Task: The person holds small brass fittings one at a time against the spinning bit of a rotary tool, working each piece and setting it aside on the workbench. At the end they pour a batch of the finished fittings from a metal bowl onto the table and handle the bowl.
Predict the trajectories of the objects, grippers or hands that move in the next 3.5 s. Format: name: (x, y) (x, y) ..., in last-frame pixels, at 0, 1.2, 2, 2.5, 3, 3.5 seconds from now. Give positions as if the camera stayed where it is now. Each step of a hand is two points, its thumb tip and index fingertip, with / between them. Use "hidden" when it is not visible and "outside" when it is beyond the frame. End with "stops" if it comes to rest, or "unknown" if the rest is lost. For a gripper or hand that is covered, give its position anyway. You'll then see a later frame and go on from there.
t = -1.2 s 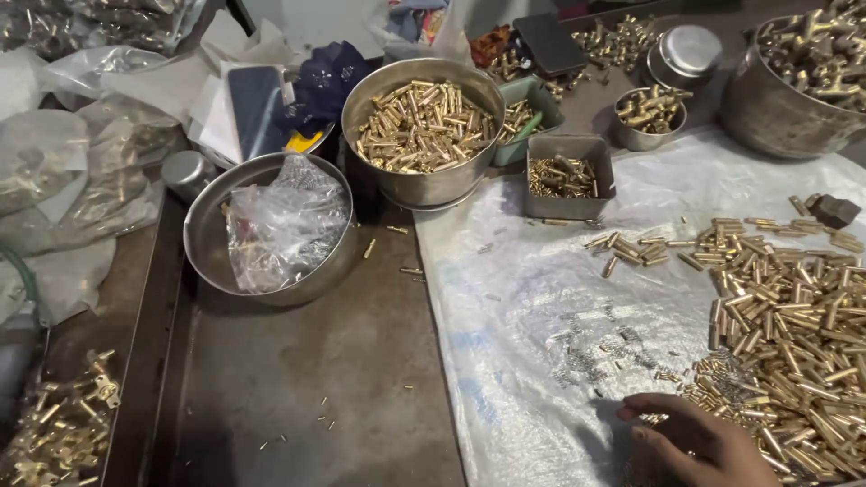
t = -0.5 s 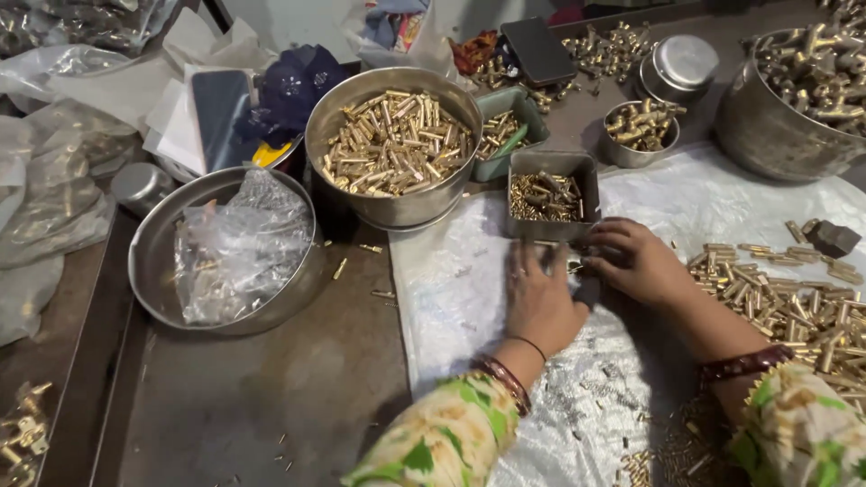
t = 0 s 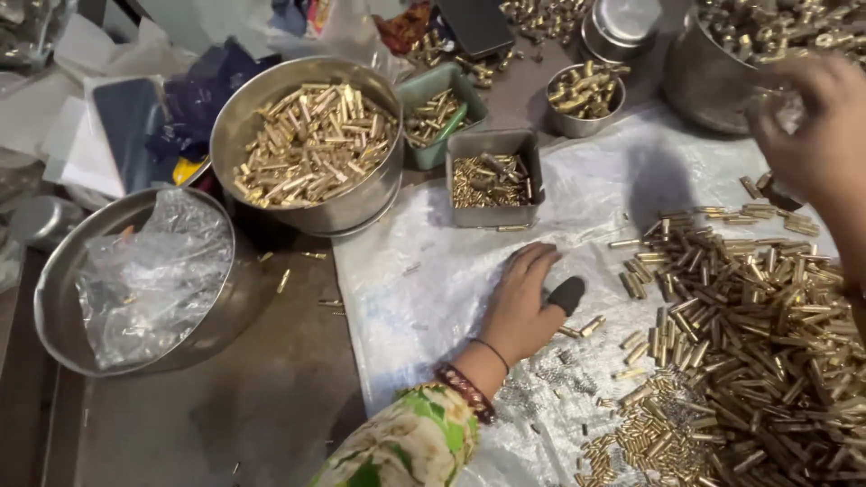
large steel bowl: (751, 65) (765, 28) (758, 73) (741, 118) (721, 130) (747, 200)
batch of brass T-shaped fittings: (782, 27) outside (765, 73) (684, 195) (667, 245) hidden
left hand: (566, 294)/(566, 254) (691, 242)/(671, 221) (660, 69)/(637, 19) (636, 84)/(635, 68) (598, 113)/(613, 102) (583, 137)/(628, 118)
right hand: (771, 115)/(776, 98) (726, 64)/(742, 54) (676, 201)/(675, 187) outside (848, 113)/(782, 107) outside/(863, 146)

